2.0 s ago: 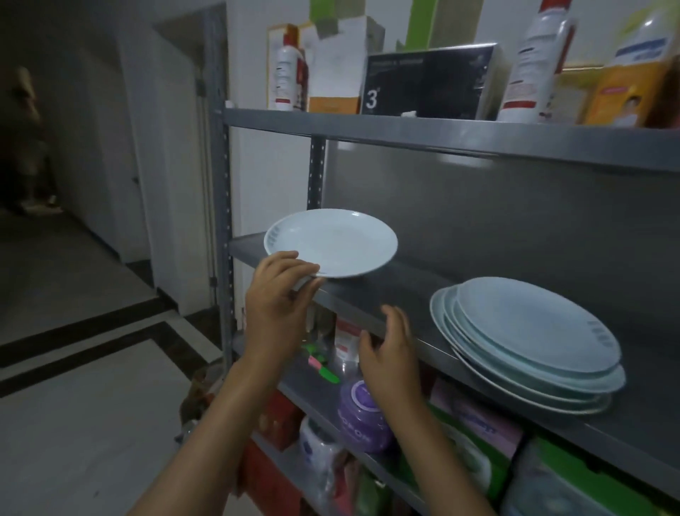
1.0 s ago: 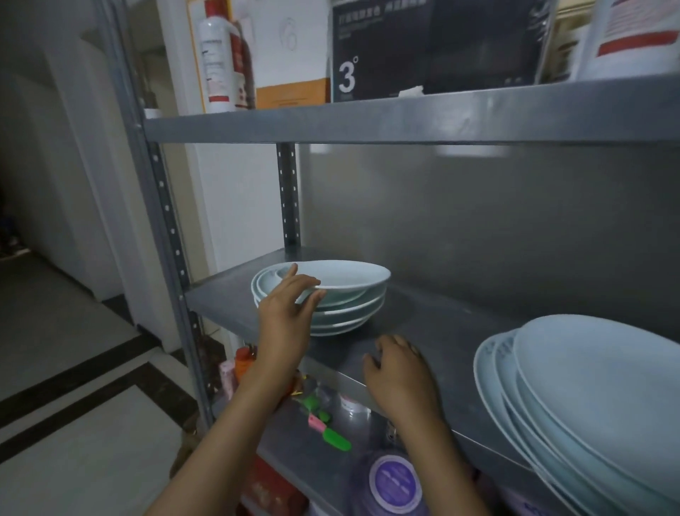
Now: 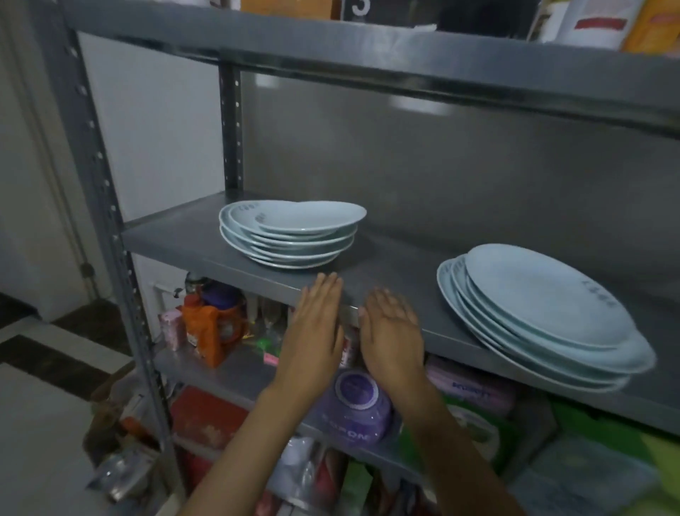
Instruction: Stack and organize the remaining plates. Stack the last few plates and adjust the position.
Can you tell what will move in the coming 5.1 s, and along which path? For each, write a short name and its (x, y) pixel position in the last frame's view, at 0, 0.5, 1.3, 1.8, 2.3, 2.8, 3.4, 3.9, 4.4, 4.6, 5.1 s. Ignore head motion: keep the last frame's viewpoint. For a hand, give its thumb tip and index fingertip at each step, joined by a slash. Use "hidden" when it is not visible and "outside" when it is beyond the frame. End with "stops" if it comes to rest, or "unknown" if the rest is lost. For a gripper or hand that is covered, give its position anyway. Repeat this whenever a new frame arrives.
pale blue plate: hidden outside outside outside outside outside (619, 281) (565, 309) (561, 312) stops
left hand: (336, 321)/(337, 280) (474, 369)/(510, 311) outside outside outside outside outside (658, 375)/(614, 350) (678, 386)/(601, 302) outside outside
right hand: (366, 313)/(369, 308) (528, 399)/(520, 360) outside outside outside outside outside outside outside outside outside

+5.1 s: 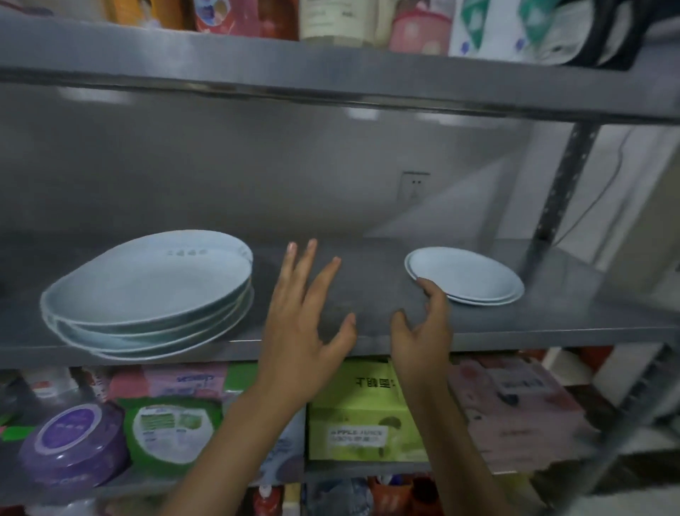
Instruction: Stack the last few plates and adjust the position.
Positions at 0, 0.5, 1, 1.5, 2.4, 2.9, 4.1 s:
pale blue plate: (464, 273) (464, 273) (467, 274) (477, 283) (170, 214) outside outside
left hand: (352, 311)/(337, 256) (447, 300)/(428, 257) (457, 307)/(439, 260) (462, 294)/(438, 262) (131, 268)/(97, 257) outside outside
right hand: (398, 309)/(417, 278) (487, 303)/(507, 275) (489, 307)/(484, 296) (510, 305)/(507, 299) (221, 262)/(270, 195) outside outside

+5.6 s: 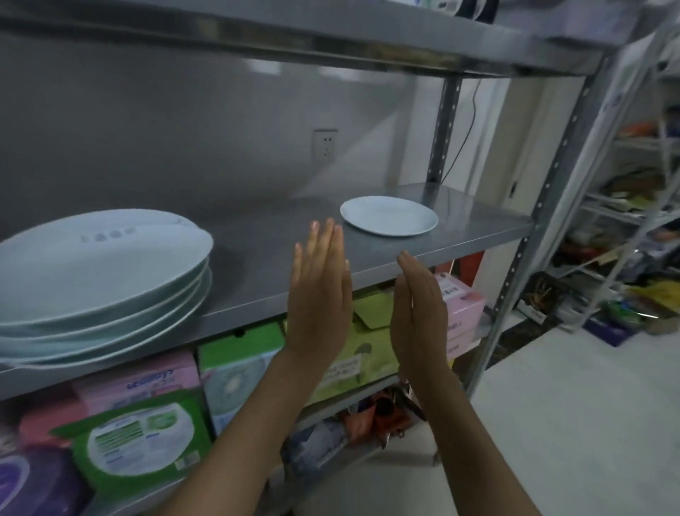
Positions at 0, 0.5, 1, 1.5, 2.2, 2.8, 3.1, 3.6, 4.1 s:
pale blue plate: (389, 215) (389, 215) (396, 214) (379, 190) (201, 157) (108, 202) (111, 219) (108, 235) (110, 234)
left hand: (337, 260)/(332, 224) (386, 233)/(364, 202) (385, 244)/(359, 205) (379, 215)/(329, 169) (221, 182)/(169, 175) (75, 241)/(32, 227) (56, 254)/(23, 238) (26, 292)/(26, 256) outside
right hand: (404, 275)/(398, 257) (423, 242)/(429, 217) (420, 235)/(416, 225) (407, 216)/(408, 210) (261, 195)/(257, 178) (227, 210)/(226, 190) (258, 238)/(254, 224) (250, 249)/(244, 236) (246, 241)/(238, 227)

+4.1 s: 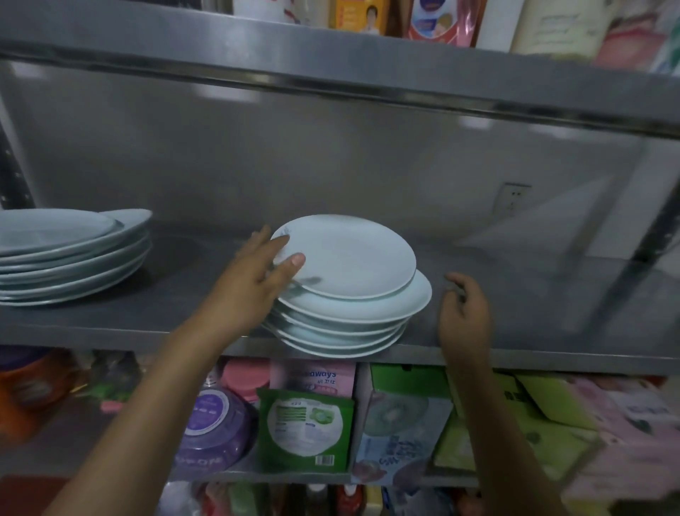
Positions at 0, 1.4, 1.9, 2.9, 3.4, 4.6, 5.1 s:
pale blue plate: (101, 231) (101, 231) (101, 231) (105, 239) (99, 239) (111, 243) (99, 252)
pale blue plate: (27, 230) (27, 230) (27, 230) (16, 238) (8, 237) (15, 235) (14, 233)
stack of pale blue plates: (58, 276) (58, 276) (58, 276) (41, 284) (31, 283) stops
left hand: (301, 256)/(292, 232) outside outside outside outside outside outside
right hand: (450, 290)/(443, 274) (74, 284)/(77, 271) (133, 254)/(157, 266) (126, 255)/(118, 257) (111, 249)/(94, 251) (109, 202)/(128, 200) (106, 215)/(87, 222)

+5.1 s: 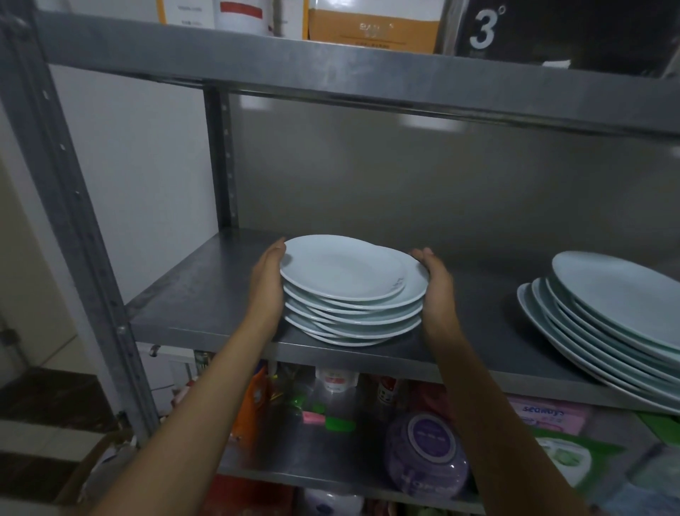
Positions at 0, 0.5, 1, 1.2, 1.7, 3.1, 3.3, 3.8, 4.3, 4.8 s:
pale blue plate: (342, 267) (345, 268) (347, 271) (348, 280) (349, 283) (342, 282) stops
stack of pale blue plates: (354, 316) (354, 316) (351, 318) (349, 323) (348, 325) (338, 318) stops
left hand: (284, 243)/(297, 243) (284, 243)/(302, 249) (296, 264)/(306, 244) (302, 271)/(305, 255) (304, 256)/(308, 247) (354, 242)/(352, 212) (431, 267)/(428, 237) (583, 308)/(572, 277) (546, 287)/(544, 292) (524, 291)/(553, 299)
right hand: (419, 253)/(401, 259) (418, 248)/(406, 256) (405, 273)/(395, 258) (398, 282)/(389, 266) (394, 272)/(398, 264) (441, 266)/(456, 249) (477, 276)/(500, 247) outside outside outside

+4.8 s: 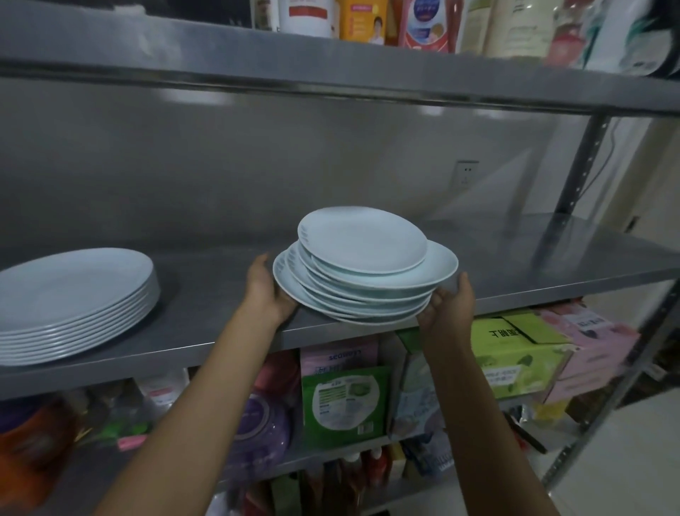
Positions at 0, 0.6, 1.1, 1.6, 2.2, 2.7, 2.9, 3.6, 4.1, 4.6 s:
pale blue plate: (384, 268) (387, 259) (387, 255) (389, 254) (389, 252) (390, 252) (390, 253) (374, 261) stops
pale blue plate: (362, 239) (352, 236) (348, 235) (348, 235) (351, 234) (349, 234) (350, 235) (338, 236) (338, 237) (359, 241)
left hand: (269, 253)/(304, 255) (267, 261)/(301, 264) (291, 264)/(312, 255) (277, 240)/(296, 255) (291, 228)/(285, 222) (295, 227)/(289, 225) (296, 226)/(287, 227) (289, 231)/(291, 229) (281, 223)/(283, 232) (301, 227)/(292, 218)
right hand: (455, 275)/(427, 275) (454, 246)/(417, 240) (445, 238)/(410, 234) (457, 233)/(433, 239) (448, 212)/(440, 213) (444, 202)/(428, 214) (438, 200)/(415, 219) (407, 219)/(400, 229) (414, 214)/(400, 226) (417, 223)/(392, 240)

